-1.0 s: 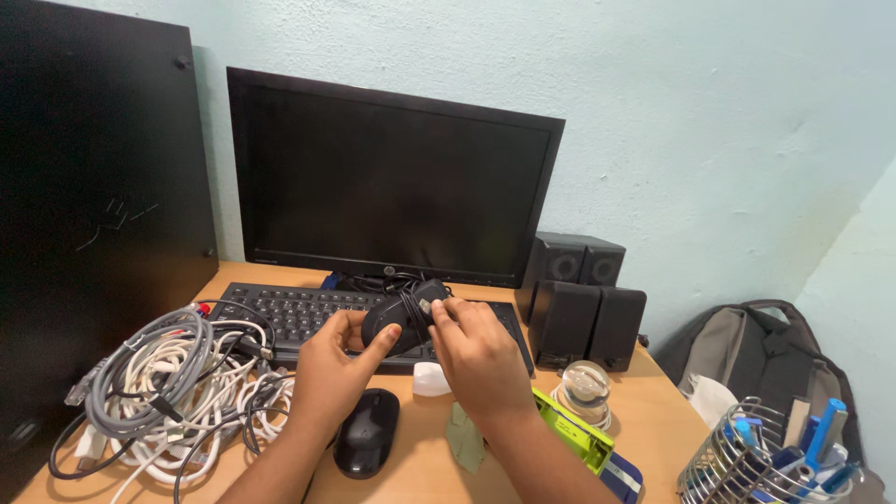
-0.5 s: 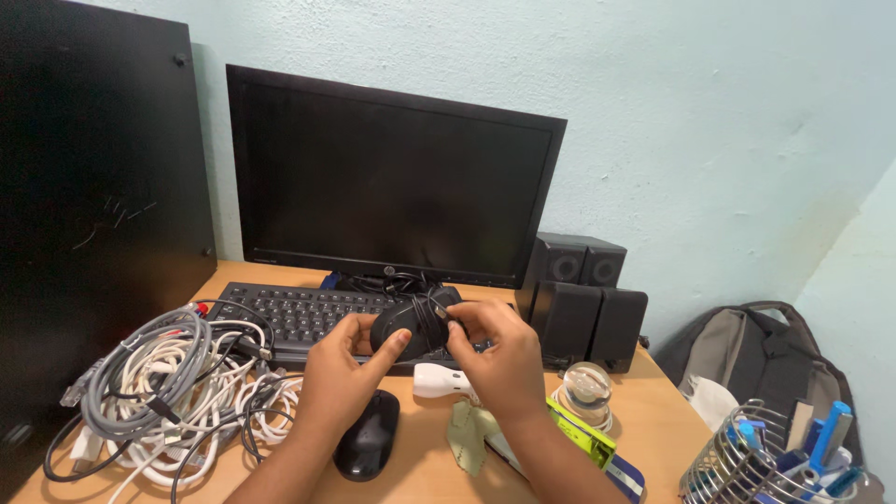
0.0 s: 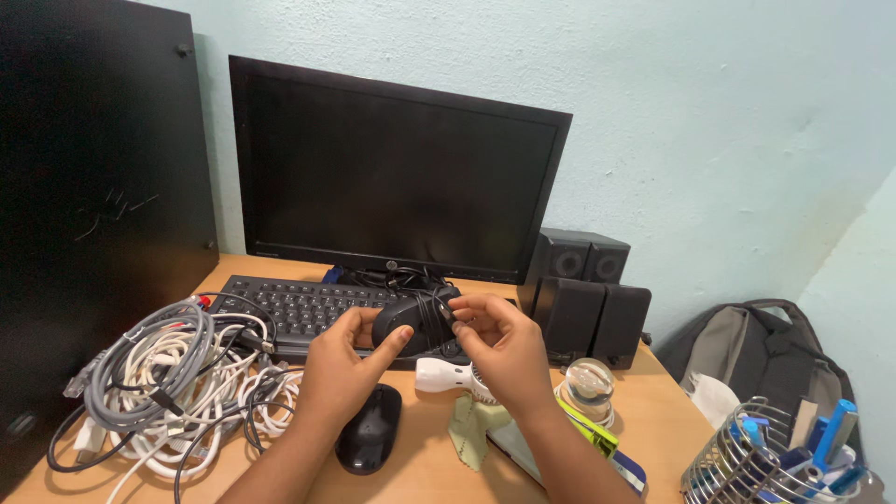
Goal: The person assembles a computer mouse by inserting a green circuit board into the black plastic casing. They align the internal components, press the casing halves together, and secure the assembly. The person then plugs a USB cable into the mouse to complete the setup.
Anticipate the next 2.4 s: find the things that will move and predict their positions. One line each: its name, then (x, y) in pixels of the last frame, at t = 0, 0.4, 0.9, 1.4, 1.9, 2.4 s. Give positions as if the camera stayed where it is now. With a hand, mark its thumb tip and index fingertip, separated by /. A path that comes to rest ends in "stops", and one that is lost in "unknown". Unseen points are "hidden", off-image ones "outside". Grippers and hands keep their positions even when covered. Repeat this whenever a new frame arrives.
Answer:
black mouse wrapped in its cable: (416, 321) (414, 318) (419, 331) (429, 323) (434, 333) (428, 425)
left hand: (407, 332)/(389, 325) (404, 331)/(388, 324) (411, 342)/(393, 334) (425, 349)/(401, 316) (428, 367)/(422, 329) (262, 293)/(335, 264)
right hand: (458, 326)/(453, 306) (451, 329)/(443, 313) (442, 350)/(442, 319) (465, 319)/(469, 308) (466, 310)/(456, 309) (440, 400)/(428, 362)

